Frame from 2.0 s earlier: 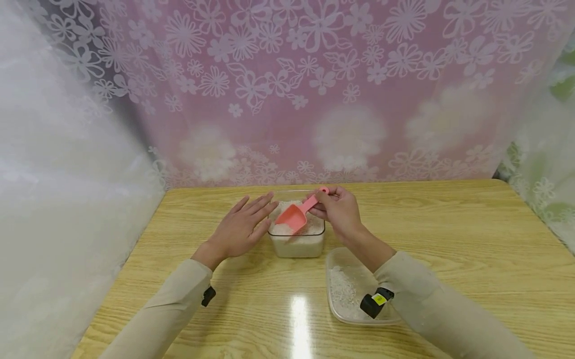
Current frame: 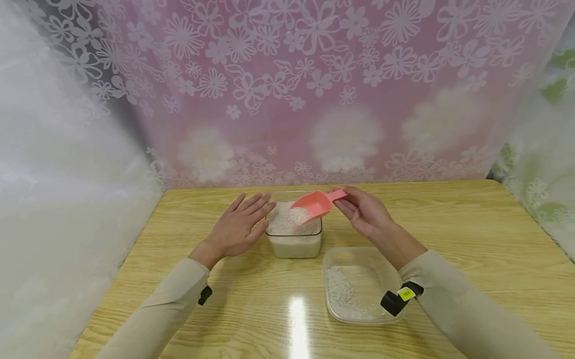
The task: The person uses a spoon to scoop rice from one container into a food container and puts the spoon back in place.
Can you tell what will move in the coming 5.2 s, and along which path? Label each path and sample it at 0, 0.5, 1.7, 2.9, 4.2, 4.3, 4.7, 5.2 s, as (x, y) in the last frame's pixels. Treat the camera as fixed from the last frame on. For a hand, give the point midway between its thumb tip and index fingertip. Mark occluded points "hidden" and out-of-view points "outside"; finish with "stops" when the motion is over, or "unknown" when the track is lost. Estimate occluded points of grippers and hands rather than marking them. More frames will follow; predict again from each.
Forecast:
pink plastic scoop: (317, 203) (332, 207) (375, 252) (382, 269) (383, 275) (383, 275) (382, 273) (381, 269)
right hand: (348, 186) (361, 190) (401, 226) (400, 234) (388, 236) (388, 236) (389, 235) (390, 232)

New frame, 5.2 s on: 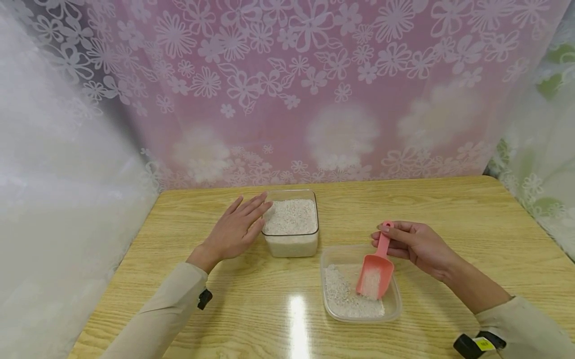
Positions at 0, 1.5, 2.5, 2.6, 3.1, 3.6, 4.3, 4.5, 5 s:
pink plastic scoop: (377, 267) (378, 252) (340, 195) (331, 194) (302, 207) (292, 216) (287, 217) (289, 216) (298, 212)
right hand: (386, 229) (401, 219) (371, 167) (362, 169) (332, 180) (319, 191) (317, 193) (320, 194) (331, 193)

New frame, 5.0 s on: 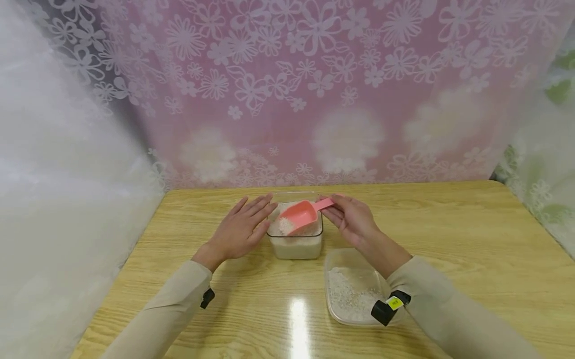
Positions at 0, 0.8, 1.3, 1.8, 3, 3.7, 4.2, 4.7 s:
pink plastic scoop: (304, 213) (317, 207) (326, 205) (340, 211) (376, 248) (377, 256) (376, 257) (381, 257)
right hand: (336, 195) (351, 191) (359, 191) (373, 195) (409, 229) (414, 239) (415, 238) (420, 235)

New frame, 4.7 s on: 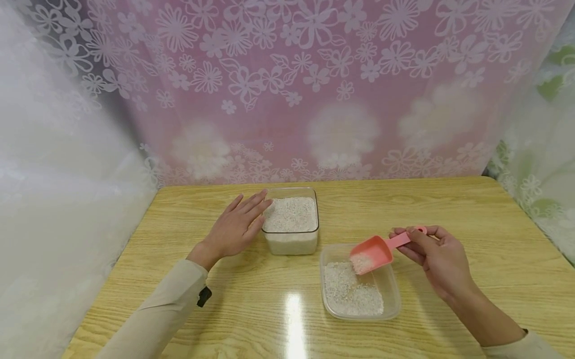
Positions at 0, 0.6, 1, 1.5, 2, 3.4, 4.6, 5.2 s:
pink plastic scoop: (376, 252) (381, 251) (383, 254) (384, 255) (384, 241) (312, 197) (301, 212) (294, 212)
right hand: (415, 230) (413, 230) (408, 235) (411, 233) (422, 215) (343, 172) (328, 187) (320, 189)

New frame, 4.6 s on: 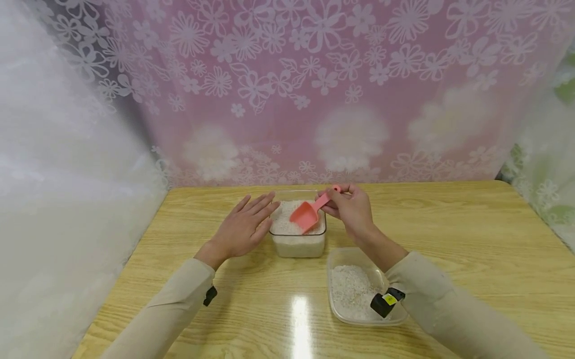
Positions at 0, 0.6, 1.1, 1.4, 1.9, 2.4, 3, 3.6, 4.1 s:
pink plastic scoop: (308, 214) (302, 214) (300, 214) (304, 215) (312, 209) (316, 204) (324, 202) (332, 203) (350, 209)
right hand: (336, 190) (328, 192) (330, 193) (336, 194) (346, 191) (348, 188) (357, 186) (365, 189) (384, 194)

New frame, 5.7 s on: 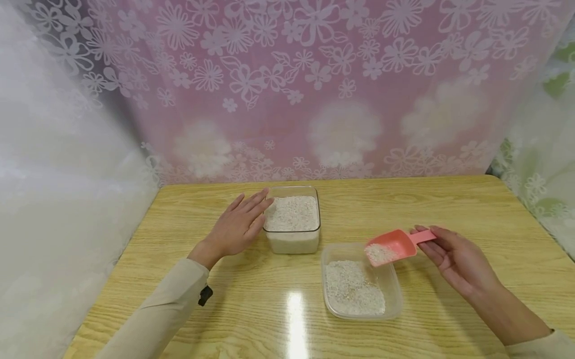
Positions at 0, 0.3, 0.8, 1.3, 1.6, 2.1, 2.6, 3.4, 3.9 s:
right hand: (434, 226) (437, 225) (442, 227) (446, 228) (449, 227) (451, 227) (451, 225) (454, 222) (450, 221)

